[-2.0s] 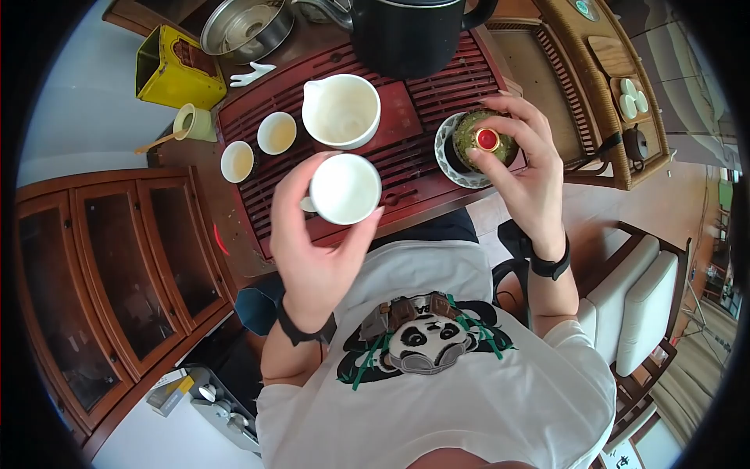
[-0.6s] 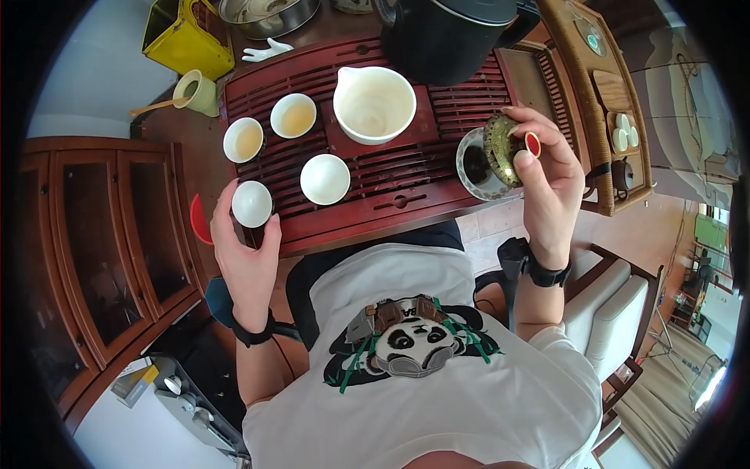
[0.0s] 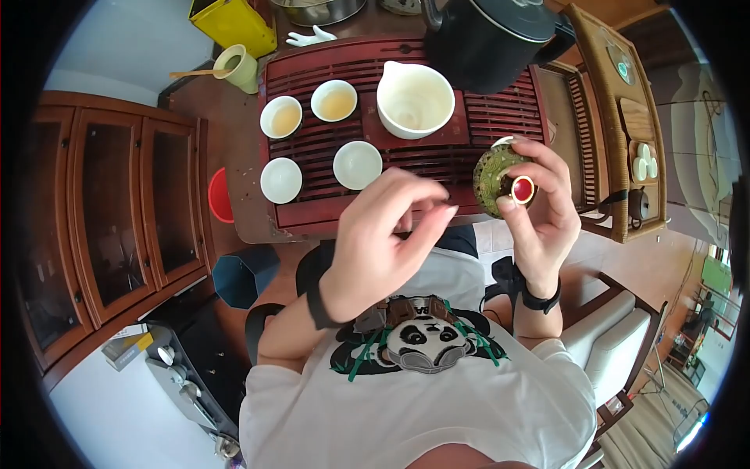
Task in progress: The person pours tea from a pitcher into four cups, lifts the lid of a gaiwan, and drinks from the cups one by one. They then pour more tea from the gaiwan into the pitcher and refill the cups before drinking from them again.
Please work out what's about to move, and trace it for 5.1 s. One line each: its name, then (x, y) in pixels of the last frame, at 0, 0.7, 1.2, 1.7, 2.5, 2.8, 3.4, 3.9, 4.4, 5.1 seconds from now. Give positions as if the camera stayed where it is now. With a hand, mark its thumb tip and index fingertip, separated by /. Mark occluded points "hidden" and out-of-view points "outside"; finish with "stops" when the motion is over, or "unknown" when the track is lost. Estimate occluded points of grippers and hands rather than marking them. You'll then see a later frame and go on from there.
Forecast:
green gaiwan lid with red knob: (505, 183) (506, 191) (509, 184) (528, 180) (530, 177) (531, 176) (538, 174) (554, 165) (571, 166) (579, 170)
small white teacup: (281, 117) (281, 117) (281, 117) (281, 117) (281, 117) (281, 117) (279, 113) (319, 138) (473, 171) (514, 165)
left hand: (439, 211)/(439, 198) (371, 197)/(373, 190) (230, 166)/(227, 163) (235, 157)/(237, 141) (250, 131)/(246, 131) (265, 136)/(255, 111) (288, 141)/(277, 93) (344, 177)/(310, 104) (471, 201)/(470, 139) (482, 189)/(532, 157)
right hand: (495, 197)/(508, 170) (490, 211)/(507, 182) (496, 201)/(513, 175) (518, 194)/(533, 168) unknown

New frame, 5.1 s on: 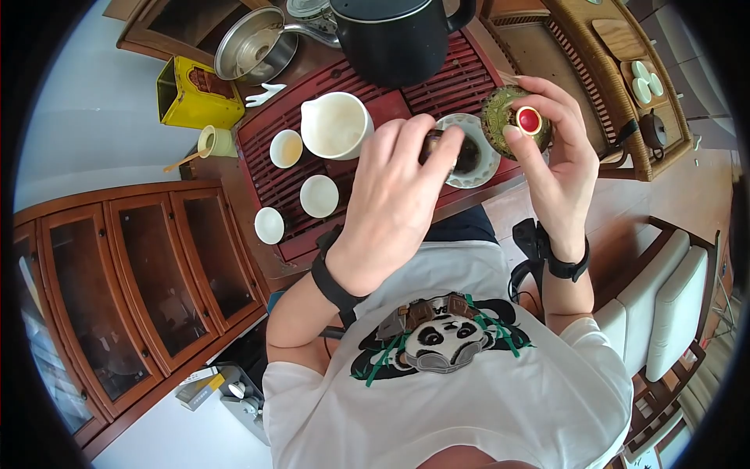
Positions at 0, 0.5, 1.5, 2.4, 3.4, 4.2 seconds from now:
green gaiwan lid with red knob: (516, 122) (507, 125) (495, 128) (495, 128) (505, 121) (523, 116)
small white teacup: (437, 149) (365, 179) (250, 178) hidden (249, 178) (249, 178)
small white teacup: (286, 149) (286, 149) (286, 149) (283, 148) (410, 172) (458, 143)
left hand: (424, 182)/(454, 131) (374, 202)/(348, 145) (270, 188)/(247, 162) (292, 171)/(280, 130) (429, 208)/(395, 133) (440, 169)/(479, 132)
right hand: (507, 131)/(516, 104) (504, 132)/(508, 108) (491, 136)/(495, 113) (491, 136)/(494, 112) (498, 129)/(505, 102) (515, 124)/(525, 99)

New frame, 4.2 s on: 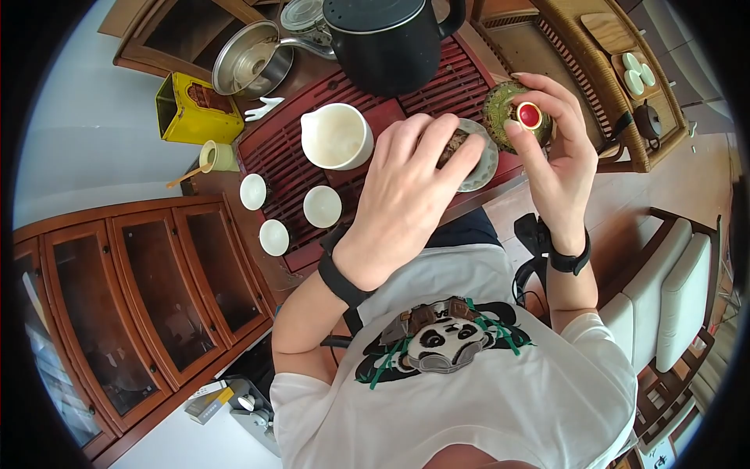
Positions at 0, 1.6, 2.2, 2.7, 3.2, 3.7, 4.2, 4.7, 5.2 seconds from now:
green gaiwan lid with red knob: (517, 117) hidden hidden (483, 134) (482, 135) (484, 131) (480, 136) stops
small white teacup: (456, 148) (288, 174) stops
small white teacup: (322, 206) (322, 206) (322, 206) (322, 206) (322, 206) (322, 206) (312, 214) (306, 221) (304, 224)
left hand: (439, 174)/(475, 135) (275, 200)/(262, 152) (264, 202)/(254, 175) (265, 205)/(256, 176) (288, 197)/(278, 158) (301, 220)/(278, 172) (320, 234)/(303, 201) (313, 239)/(295, 211) (298, 252)/(272, 219)

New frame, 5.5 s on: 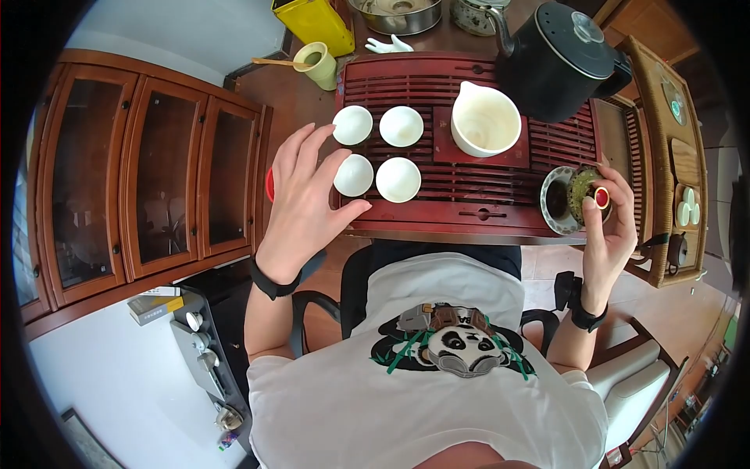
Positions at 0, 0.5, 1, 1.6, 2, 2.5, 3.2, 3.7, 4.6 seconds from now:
green gaiwan lid with red knob: (591, 196) (577, 201) (568, 201) (568, 199) (571, 200) (586, 173) (563, 109) (538, 93) (510, 83)
patterned gaiwan bowl: (564, 199) (564, 199) (564, 199) (565, 198) (567, 199) (578, 172) (552, 115) (527, 102) (503, 97)
left hand: (354, 204)/(348, 158) (351, 203)/(345, 151) (478, 276)/(497, 233) (528, 266)/(532, 241) (531, 255)/(551, 235) (549, 253)/(576, 201) (565, 221)/(571, 151) (565, 206)/(555, 136) (567, 194)/(540, 129)
right hand: (588, 200)/(595, 182) (573, 207)/(581, 191) (558, 210)/(584, 174) (553, 199)/(569, 172) (555, 196)/(571, 177) (566, 165)/(578, 146) (539, 105)/(540, 84) (515, 93)/(511, 75) (494, 98)/(484, 77)

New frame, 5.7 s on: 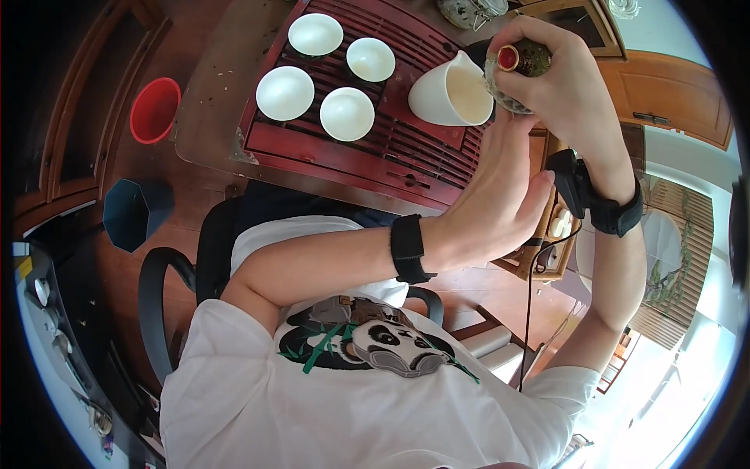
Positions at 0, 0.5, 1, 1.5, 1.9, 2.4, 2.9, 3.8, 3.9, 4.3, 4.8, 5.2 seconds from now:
green gaiwan lid with red knob: (520, 63) (510, 67) (510, 67) (511, 68) (526, 89) (522, 173) (505, 173) (508, 174) (508, 174) (515, 175) stops
patterned gaiwan bowl: (514, 76) (505, 81) (505, 82) (512, 89) (520, 101) (519, 171) (504, 172) (506, 173) stops
white spouted pitcher: (452, 94) (452, 94) (452, 94) (452, 94) (452, 94) (452, 94) (452, 94) (452, 94) (452, 94) (452, 94) (455, 98) (461, 112)
left hand: (543, 177)/(544, 117) (537, 178)/(534, 120) (535, 179)/(534, 120) (534, 182)/(541, 131) (524, 191)/(532, 137) (482, 232)/(509, 191) (472, 231)/(496, 191) (454, 246)/(477, 202) (449, 249)/(473, 208) (387, 239)/(399, 235) (317, 233)/(303, 241) (299, 215)/(285, 225)
right hand: (499, 76)/(499, 53) (493, 76)/(492, 58) (491, 83)/(489, 61) (501, 83)/(500, 58) (505, 95)/(506, 77) (513, 164)/(530, 142) (495, 172)/(515, 147) (501, 173)/(517, 151) (500, 173)/(518, 151) (516, 194)/(575, 173) (416, 103)/(499, 91) (427, 121)/(506, 91)

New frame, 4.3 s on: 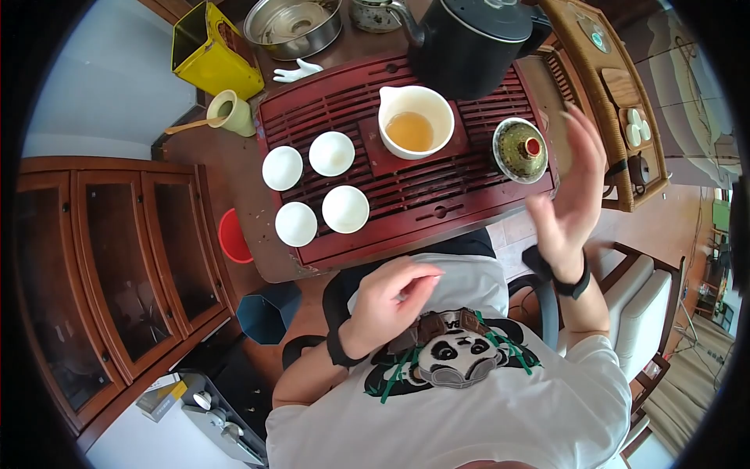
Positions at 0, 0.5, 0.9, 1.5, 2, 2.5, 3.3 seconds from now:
white spouted pitcher: (416, 121) (418, 122) (425, 139) (373, 140) (319, 134) (304, 132) (298, 127)
left hand: (432, 280)/(438, 274) (386, 293)/(378, 303) (369, 284)/(362, 296) (359, 277)/(349, 293) (356, 277)/(345, 293) stops
right hand: (515, 188)/(570, 113) (382, 163)/(444, 86) (395, 177)/(434, 96) (354, 205)/(347, 107) (307, 201)/(287, 115) (295, 201)/(270, 122) (285, 197)/(266, 117)

